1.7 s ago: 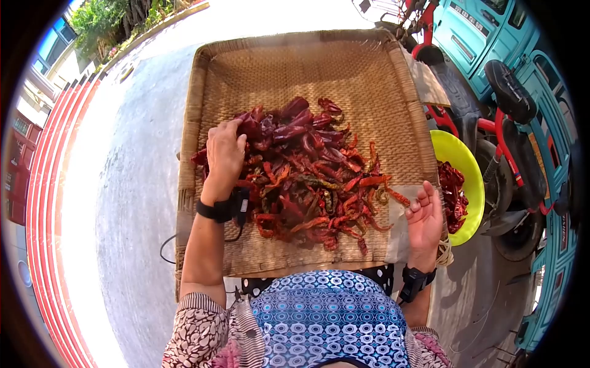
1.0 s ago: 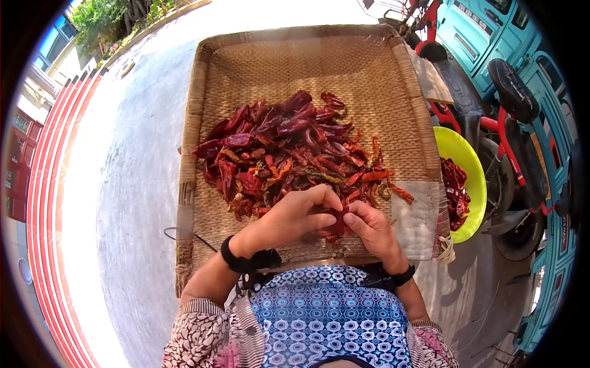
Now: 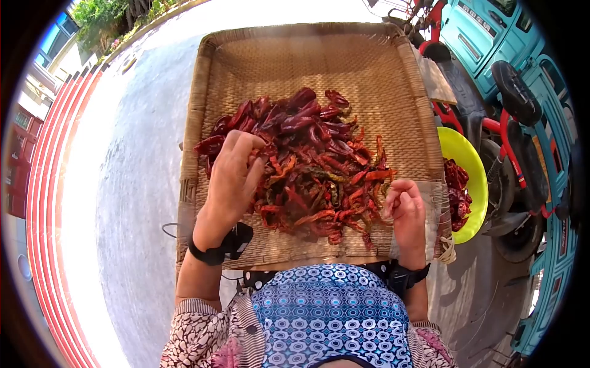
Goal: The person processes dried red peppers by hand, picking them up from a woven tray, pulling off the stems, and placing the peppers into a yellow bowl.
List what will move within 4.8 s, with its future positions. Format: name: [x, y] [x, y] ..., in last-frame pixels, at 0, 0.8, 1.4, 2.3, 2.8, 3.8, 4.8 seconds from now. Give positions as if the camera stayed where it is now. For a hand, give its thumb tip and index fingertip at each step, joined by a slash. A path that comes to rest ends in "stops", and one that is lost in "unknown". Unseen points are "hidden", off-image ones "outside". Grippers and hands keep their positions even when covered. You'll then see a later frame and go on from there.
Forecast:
dark red dried pepper: [257, 154] [388, 181] hidden hidden hidden hidden hidden
pile of dried red peppers: [304, 167] [304, 167] [304, 163] [289, 164] [278, 159] [294, 176] [309, 177]
left hand: [261, 159]/[259, 145] [296, 171]/[292, 145] [251, 103]/[243, 101] [272, 87]/[287, 106] [344, 200]/[346, 156] [236, 151]/[232, 131] [271, 131]/[277, 119]
right hand: [404, 192]/[393, 183] [388, 197]/[383, 198] [427, 149]/[404, 145] [279, 107]/[288, 112] [347, 169]/[344, 146] [334, 122]/[326, 117] [376, 167]/[375, 148]

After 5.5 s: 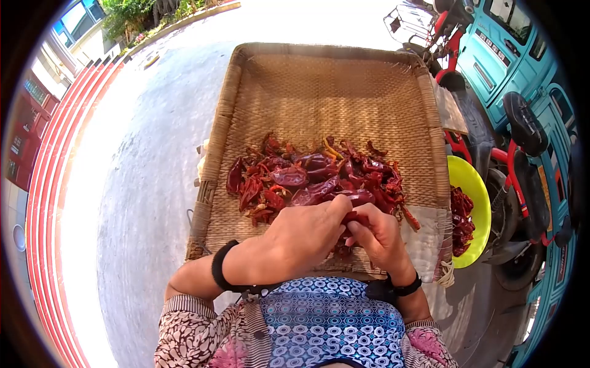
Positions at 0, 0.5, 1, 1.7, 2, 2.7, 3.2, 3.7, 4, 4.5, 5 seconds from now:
dark red dried pepper: [350, 217] [448, 192] hidden hidden hidden hidden hidden hidden hidden hidden hidden
dark red dried pepper: [235, 177] [235, 177] [239, 177] [332, 201] [381, 195] [464, 196] hidden hidden hidden hidden hidden
red dried pepper: [251, 189] [251, 189] [251, 189] [251, 189] [251, 189] [251, 189] [254, 187] [326, 212] [344, 225] hidden hidden
wide dark red dried pepper: [289, 177] [289, 177] [289, 177] [289, 177] [289, 177] [289, 177] [289, 177] [289, 177] [289, 177] [293, 179] [339, 217]
left hand: [342, 229]/[343, 213] [298, 181]/[293, 163] [235, 185]/[231, 176] [334, 210]/[324, 198] [381, 198]/[377, 190] [359, 211]/[361, 199] [256, 192]/[249, 182] [338, 215]/[335, 206] [350, 224]/[350, 223] [290, 184]/[286, 170] [335, 219]/[332, 208]
right hand: [350, 224]/[346, 213] [459, 197]/[448, 193] [433, 197]/[426, 190] [346, 233]/[347, 203] [381, 219]/[372, 202] [467, 209]/[457, 203] [432, 200]/[427, 196] [346, 245]/[350, 220] [351, 240]/[352, 232] [449, 198]/[440, 190] [345, 228]/[351, 209]

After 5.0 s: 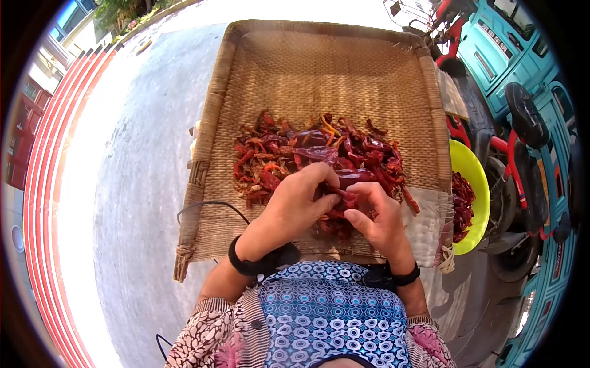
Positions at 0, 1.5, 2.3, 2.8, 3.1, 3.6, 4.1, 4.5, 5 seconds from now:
dark red dried pepper: [270, 181] [270, 181] [270, 180] [302, 180] [341, 209] [471, 183] hidden hidden hidden
glossy purple-red dried pepper: [316, 154] [316, 154] [316, 154] [316, 154] [316, 154] [326, 157] [353, 184] [363, 211] hidden
left hand: [334, 199]/[332, 186] [333, 182]/[337, 178] [268, 190]/[277, 168] [285, 185]/[290, 175] [328, 212]/[336, 205] [317, 158]/[321, 148] [337, 182]/[343, 175] [358, 214]/[366, 202] [337, 187]/[341, 174]
right hand: [346, 209]/[352, 188] [351, 204]/[345, 199] [462, 194]/[452, 182] [381, 201]/[376, 187] [346, 215]/[341, 206] [473, 191]/[462, 179] [376, 200]/[378, 177] [377, 208]/[371, 208] [457, 195]/[444, 185]

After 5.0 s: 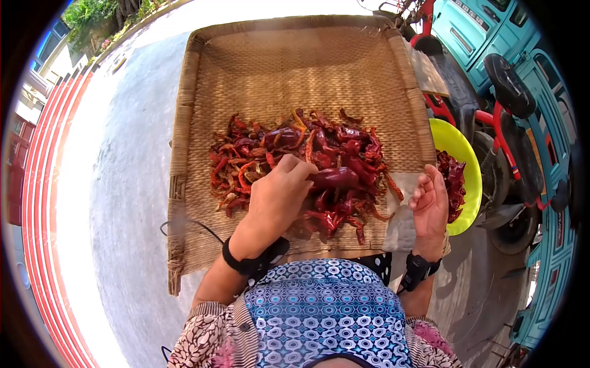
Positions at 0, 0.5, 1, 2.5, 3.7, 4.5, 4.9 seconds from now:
large dark red dried pepper: [332, 178] [333, 197] [401, 161] hidden hidden hidden hidden
dark red dried pepper: [282, 138] [282, 138] [287, 137] [319, 161] [439, 161] hidden hidden
left hand: [311, 185]/[313, 171] [312, 183]/[316, 178] [284, 148]/[279, 137] [307, 170]/[304, 161] [327, 195]/[328, 185] [341, 200]/[348, 177] [337, 199]/[344, 178]
right hand: [442, 177]/[427, 168] [355, 200]/[348, 192] [416, 170]/[404, 174] [380, 174]/[375, 169] [447, 170]/[436, 163] [365, 194]/[370, 183] [365, 202]/[367, 193]

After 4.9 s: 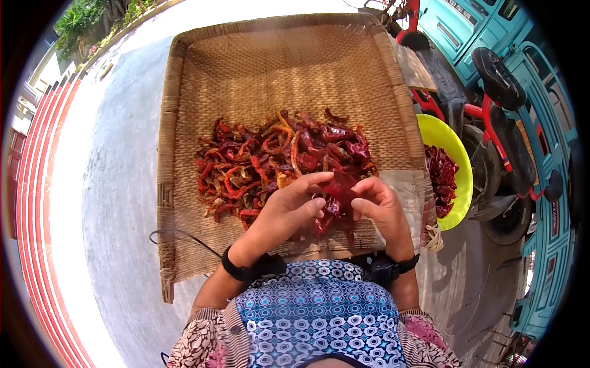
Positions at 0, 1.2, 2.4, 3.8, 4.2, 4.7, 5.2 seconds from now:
small red dried pepper: hidden hidden hidden [335, 200] [425, 176] hidden hidden
glossy red dried pepper: hidden [330, 218] [330, 218] hidden [334, 209] [334, 198] [329, 208]
left hand: [323, 201]/[330, 179] [323, 197]/[325, 189] [314, 202]/[310, 194] [332, 209]/[329, 201] [333, 228]/[328, 208] [324, 212]/[321, 207] [313, 194]/[315, 185]
right hand: [352, 202]/[354, 193] [347, 204]/[350, 195] [335, 201]/[330, 190] [355, 189]/[347, 188] [437, 175]/[428, 166] [348, 202]/[340, 188] [347, 207]/[346, 200]

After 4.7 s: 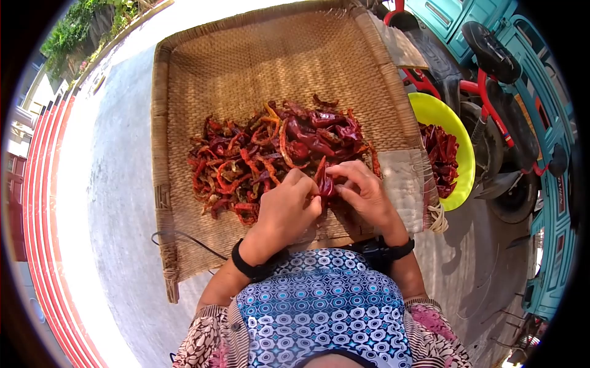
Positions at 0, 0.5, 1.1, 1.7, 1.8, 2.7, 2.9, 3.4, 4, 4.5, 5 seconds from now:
red dried pepper: hidden hidden hidden [312, 143] [312, 143] [312, 143] [315, 147] [310, 180] hidden hidden hidden
dark red dried pepper: hidden hidden hidden hidden hidden hidden hidden hidden hidden [331, 149] [322, 160]
left hand: [317, 199]/[314, 194] [303, 182]/[304, 173] [275, 182]/[269, 167] [293, 157]/[291, 148] [293, 159]/[291, 152] [311, 184]/[308, 162] [310, 186]/[308, 165] [306, 178]/[307, 168] [296, 138]/[300, 127] [294, 139]/[297, 133] [315, 160]/[314, 155]
right hand: [342, 188]/[332, 173] [340, 192]/[338, 185] [426, 152]/[416, 145] [338, 172]/[333, 166] [334, 173]/[330, 163] [377, 151]/[374, 141] [338, 163]/[338, 146] [323, 188]/[319, 180] [397, 141]/[395, 134] [342, 156]/[340, 147] [329, 152]/[329, 144]

